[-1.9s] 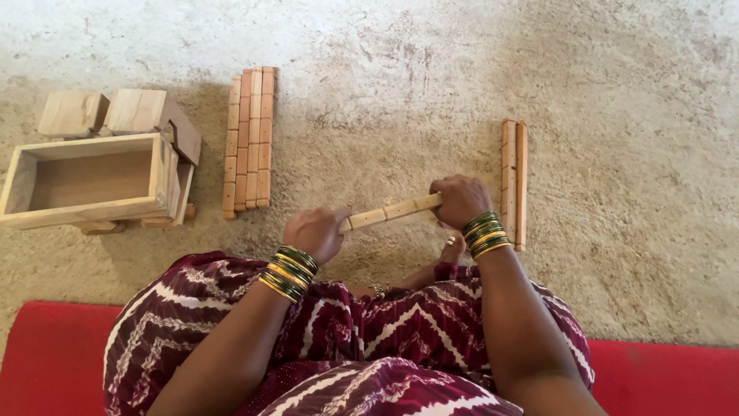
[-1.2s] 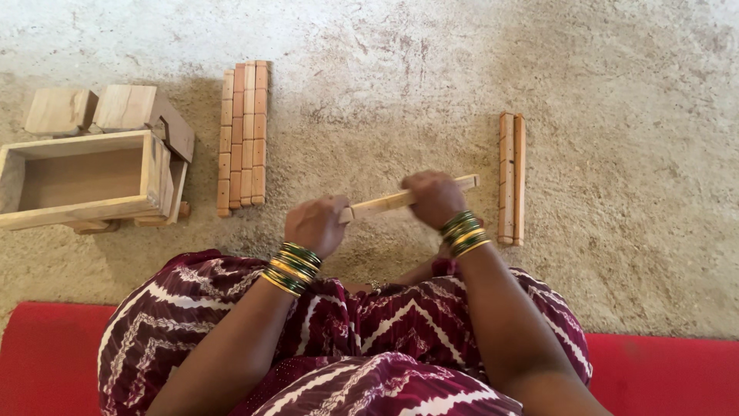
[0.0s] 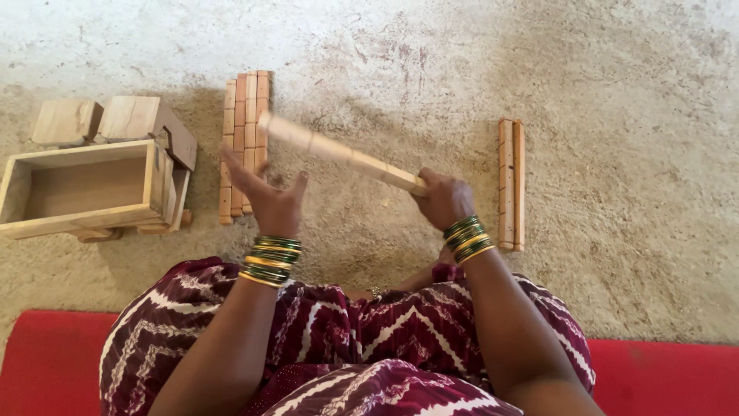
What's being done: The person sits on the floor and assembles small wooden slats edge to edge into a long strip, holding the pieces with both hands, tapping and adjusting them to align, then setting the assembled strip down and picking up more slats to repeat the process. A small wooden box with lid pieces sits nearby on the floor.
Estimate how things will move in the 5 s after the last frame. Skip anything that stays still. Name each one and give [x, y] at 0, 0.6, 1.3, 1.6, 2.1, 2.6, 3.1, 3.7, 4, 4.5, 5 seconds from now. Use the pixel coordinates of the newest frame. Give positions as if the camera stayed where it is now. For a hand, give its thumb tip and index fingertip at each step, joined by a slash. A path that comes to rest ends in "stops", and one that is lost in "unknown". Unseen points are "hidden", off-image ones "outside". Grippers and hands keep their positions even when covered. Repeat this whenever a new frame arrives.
pale notched wooden slat: [352, 158] [298, 205] [296, 205] [289, 204] [286, 202] [279, 211] [296, 204] [357, 186] [315, 188] [414, 217] [413, 218]
left hand: [305, 170]/[230, 142] [287, 177]/[294, 195] [293, 176]/[297, 200] [297, 180]/[296, 207] [299, 188]/[301, 213] [295, 190]/[295, 213] [309, 190]/[315, 209] [361, 219]/[370, 224] [326, 202]/[332, 206] [392, 257]/[378, 252] [391, 254]/[389, 280]
right hand: [411, 185]/[423, 188] [349, 266]/[345, 263] [337, 273]/[340, 268] [335, 278]/[339, 271] [336, 281]/[340, 276] [336, 268]/[343, 261] [332, 273]/[340, 256] [351, 239]/[350, 238] [349, 244]/[346, 249] [416, 191]/[417, 189] [404, 193]/[404, 196]

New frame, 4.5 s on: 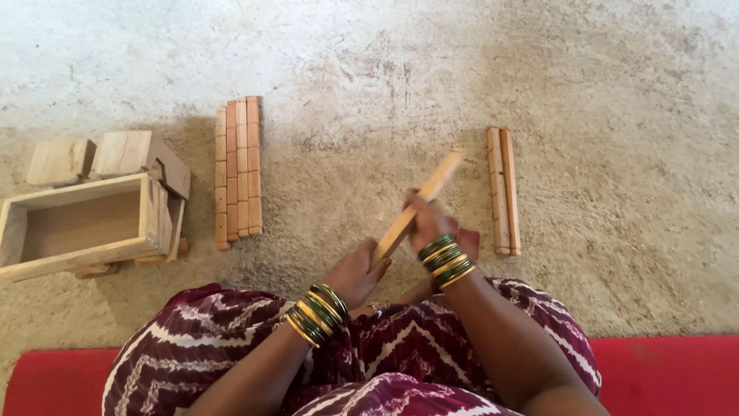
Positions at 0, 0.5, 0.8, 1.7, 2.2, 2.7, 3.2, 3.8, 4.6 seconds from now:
pale notched wooden slat: [410, 216] [408, 216] [431, 242] [424, 237] [428, 233] [428, 250] [427, 245] [418, 233] [422, 230]
left hand: [391, 258]/[377, 254] [390, 254]/[390, 280] [405, 273]/[399, 299] [396, 292]/[389, 288] [397, 288]/[387, 284] [412, 299]/[419, 297] [400, 287]/[407, 304] [376, 282]/[368, 279] [396, 282]/[383, 285]
right hand: [409, 190]/[411, 189] [397, 193]/[398, 196] [493, 145]/[490, 156] [478, 154]/[479, 162] [473, 155]/[477, 162] [478, 151]/[473, 144] [480, 147]/[476, 144] [466, 158]/[470, 159] [461, 158]/[469, 156]

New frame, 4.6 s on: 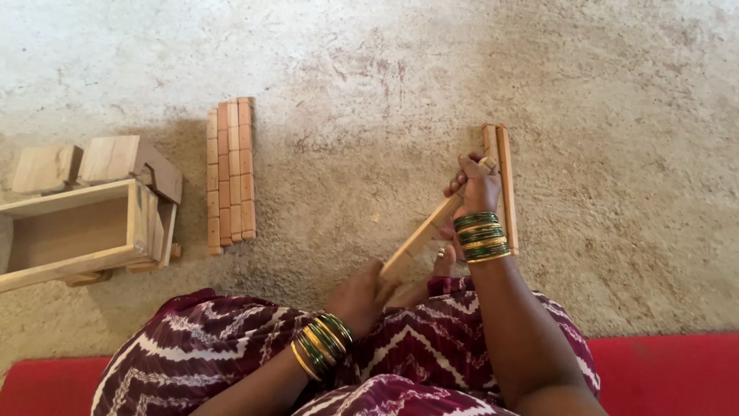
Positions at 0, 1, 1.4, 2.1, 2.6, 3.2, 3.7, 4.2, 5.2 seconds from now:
pale notched wooden slat: [424, 233] [425, 238] [387, 222] [368, 200] [356, 198] [336, 205] [341, 212] [338, 216] [339, 227]
left hand: [398, 287]/[385, 290] [401, 279]/[405, 294] [372, 249]/[385, 281] [277, 187]/[296, 185] [265, 185]/[283, 165] [214, 183]/[220, 210] [249, 178]/[257, 209] [253, 174]/[251, 208] [254, 182]/[254, 206]
right hand: [462, 158]/[470, 157] [454, 158]/[460, 153] [371, 208]/[371, 207] [452, 152]/[447, 151] [448, 148]/[443, 170] [403, 174]/[414, 192] [299, 221]/[314, 212] [350, 216]/[355, 211] [304, 215]/[316, 213]

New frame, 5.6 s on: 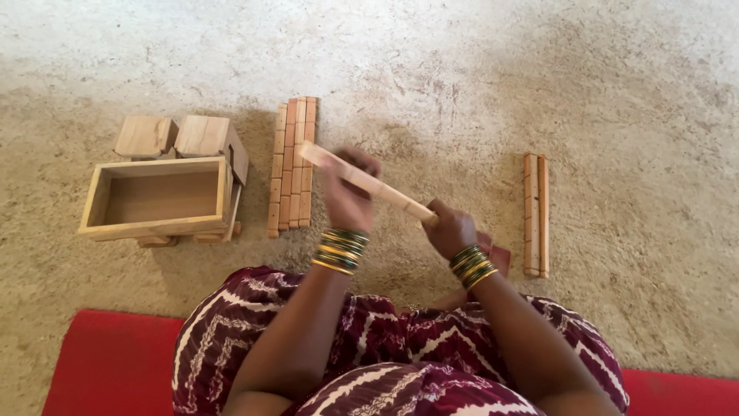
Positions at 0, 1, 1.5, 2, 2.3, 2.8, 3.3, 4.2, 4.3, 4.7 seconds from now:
pale notched wooden slat: [379, 190] [360, 189] [416, 198] [457, 235] [457, 220] [443, 227] [471, 220] [436, 202] [444, 208] [572, 206]
left hand: [329, 157]/[353, 162] [353, 174]/[364, 177] [415, 199]/[423, 204] [461, 239]/[475, 251] [454, 244]/[449, 237] [444, 223]/[454, 236] [459, 249]/[455, 242] [441, 234]/[430, 236] [445, 237]/[434, 237] [445, 242]/[434, 233]
right hand: [420, 214]/[425, 207] [404, 221]/[404, 204] [409, 180]/[405, 181] [467, 143]/[463, 142] [478, 151]/[487, 149] [445, 166]/[448, 182] [507, 146]/[506, 141] [430, 186]/[426, 184] [436, 183]/[435, 202] [557, 192]/[575, 193]

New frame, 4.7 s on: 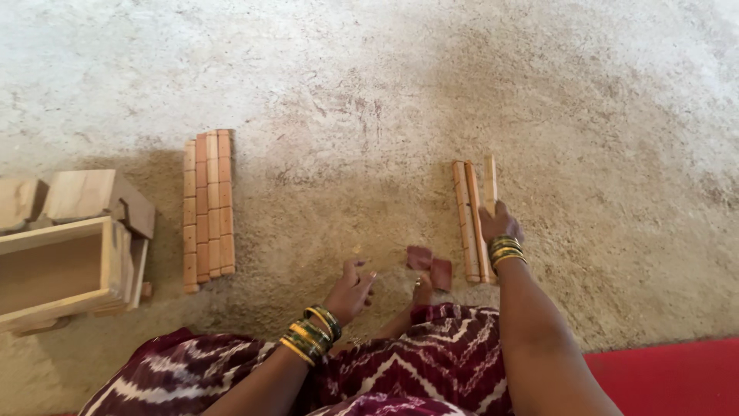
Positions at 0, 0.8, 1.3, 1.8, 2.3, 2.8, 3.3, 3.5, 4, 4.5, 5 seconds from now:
pale notched wooden slat: [494, 214] [479, 219] [494, 226] stops
tan notched wooden slat: [189, 216] [189, 216] [192, 200] [195, 196] [348, 212] [378, 245] [373, 258] [366, 255] [380, 259] [395, 252] [400, 248]
left hand: [374, 273]/[364, 262] [288, 225]/[259, 213] [204, 243]/[171, 244] [203, 236]/[175, 233] [332, 257]/[338, 259] [372, 274]/[366, 266] [361, 287]/[377, 300] [350, 281]/[364, 295] [372, 298]/[361, 293] [383, 305]/[388, 302] [387, 305]/[393, 317]
right hand: [477, 203]/[495, 201] [464, 203]/[468, 194] [385, 269]/[383, 254] [380, 282]/[373, 263] [393, 243]/[384, 220] [366, 238]/[366, 238] [363, 231]/[362, 229] [355, 240]/[354, 242] [395, 209]/[394, 212] [412, 192]/[413, 190] [425, 187]/[417, 186]

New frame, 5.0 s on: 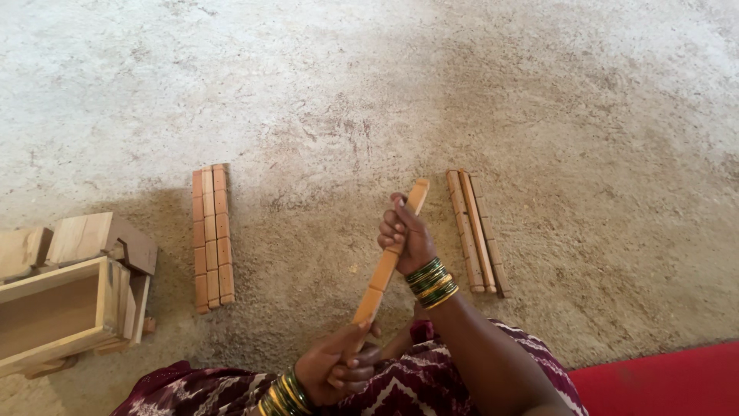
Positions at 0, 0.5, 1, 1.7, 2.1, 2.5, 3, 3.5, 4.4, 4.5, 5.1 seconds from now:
tan notched wooden slat: [386, 266] [379, 278] [388, 279] [386, 280] [400, 279] [391, 280] [385, 283] [397, 262] [372, 267] [369, 273] [378, 260]
left hand: [370, 326]/[377, 339] [368, 330]/[369, 338] [373, 333]/[368, 330] [374, 332]/[367, 336] [384, 336]/[382, 349] [379, 339]/[371, 351] [375, 339]/[367, 347] [368, 327]/[361, 334] [369, 318]/[368, 337] [367, 317]/[370, 338] [367, 313]/[362, 322]
right hand: [401, 200]/[395, 200] [398, 202]/[395, 201] [419, 193]/[419, 191] [412, 198]/[418, 202] [434, 180]/[434, 190] [425, 185]/[425, 193] [417, 190]/[422, 195] [421, 191]/[426, 194] [363, 228]/[369, 240] [366, 227]/[370, 238] [384, 210]/[386, 226]

